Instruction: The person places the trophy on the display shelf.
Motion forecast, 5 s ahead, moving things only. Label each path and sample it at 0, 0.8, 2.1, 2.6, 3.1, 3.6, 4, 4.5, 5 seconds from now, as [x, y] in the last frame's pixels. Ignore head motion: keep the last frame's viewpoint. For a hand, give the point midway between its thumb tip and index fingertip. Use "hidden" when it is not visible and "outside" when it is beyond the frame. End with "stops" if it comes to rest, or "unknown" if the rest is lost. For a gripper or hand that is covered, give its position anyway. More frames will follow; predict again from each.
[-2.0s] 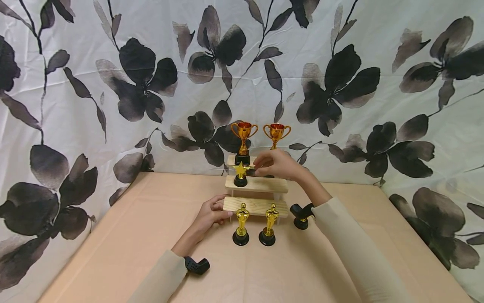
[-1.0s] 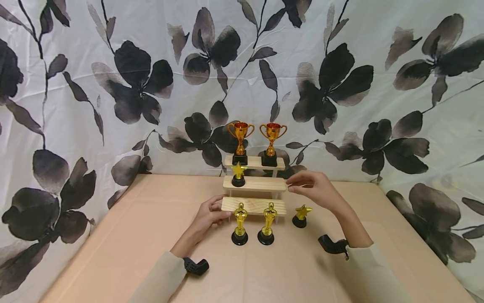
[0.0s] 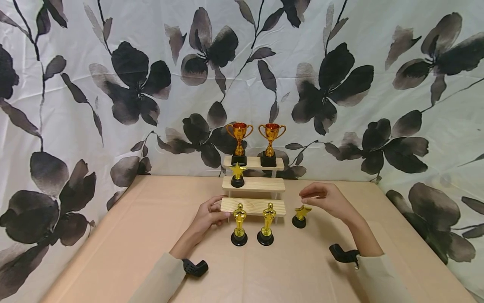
right hand: [307, 197] [310, 205] [303, 218] [304, 221] [305, 221] [306, 221] [305, 220] [304, 217] [304, 216]

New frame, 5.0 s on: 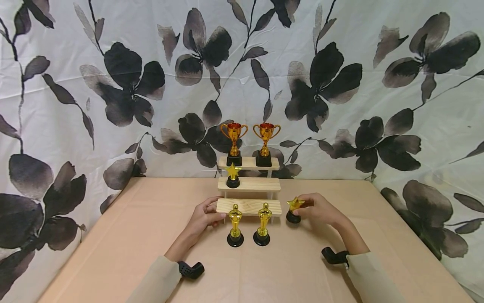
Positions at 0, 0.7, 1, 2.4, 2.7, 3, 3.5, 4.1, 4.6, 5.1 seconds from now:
small gold star trophy with black base: [294, 210] [293, 204] [293, 202] [289, 194] [284, 188] [281, 187] [278, 181] [271, 177] [267, 177] [263, 176]
right hand: [299, 212] [298, 205] [297, 204] [294, 195] [289, 189] [286, 188] [282, 181] [277, 177] [271, 177] [268, 176]

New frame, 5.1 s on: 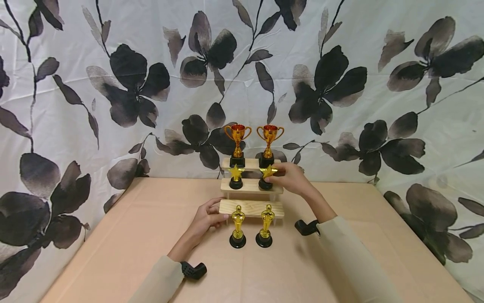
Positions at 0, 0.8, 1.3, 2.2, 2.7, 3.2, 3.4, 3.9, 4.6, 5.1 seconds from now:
right hand: [271, 178] [271, 178] [271, 177] [276, 177] [287, 184] [290, 195] [289, 200] [282, 212] [274, 225] [270, 228]

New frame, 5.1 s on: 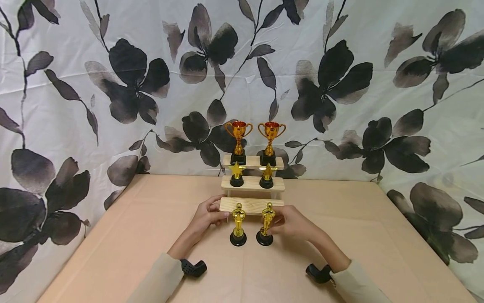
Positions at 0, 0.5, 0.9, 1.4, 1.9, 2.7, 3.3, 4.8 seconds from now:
gold figure statuette trophy with black base: [267, 224] [267, 224] [267, 224] [267, 224] [266, 225] [266, 221] [268, 215] [272, 200]
right hand: [271, 228] [269, 230] [269, 233] [269, 233] [268, 232] [269, 229] [271, 223] [273, 208]

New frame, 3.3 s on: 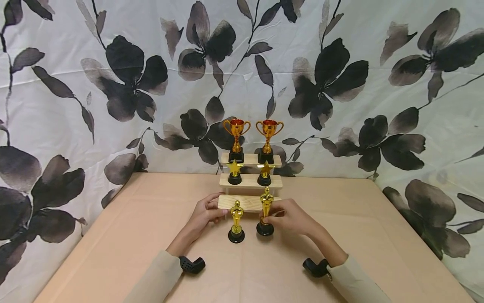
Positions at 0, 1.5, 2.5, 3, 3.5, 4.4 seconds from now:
gold figure statuette trophy with black base: [266, 212] [269, 197] [266, 186] stops
right hand: [268, 220] [270, 205] [266, 193] stops

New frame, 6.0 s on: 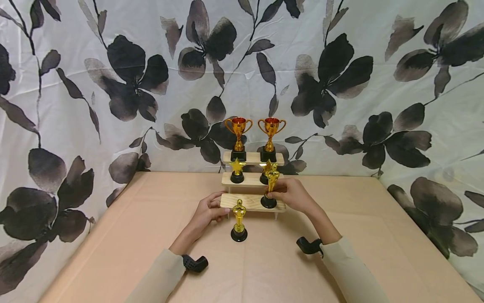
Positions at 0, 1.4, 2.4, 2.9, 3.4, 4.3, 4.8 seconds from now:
right hand: [272, 195] [277, 194] [278, 210] [265, 222] [253, 227] [245, 227] [243, 227]

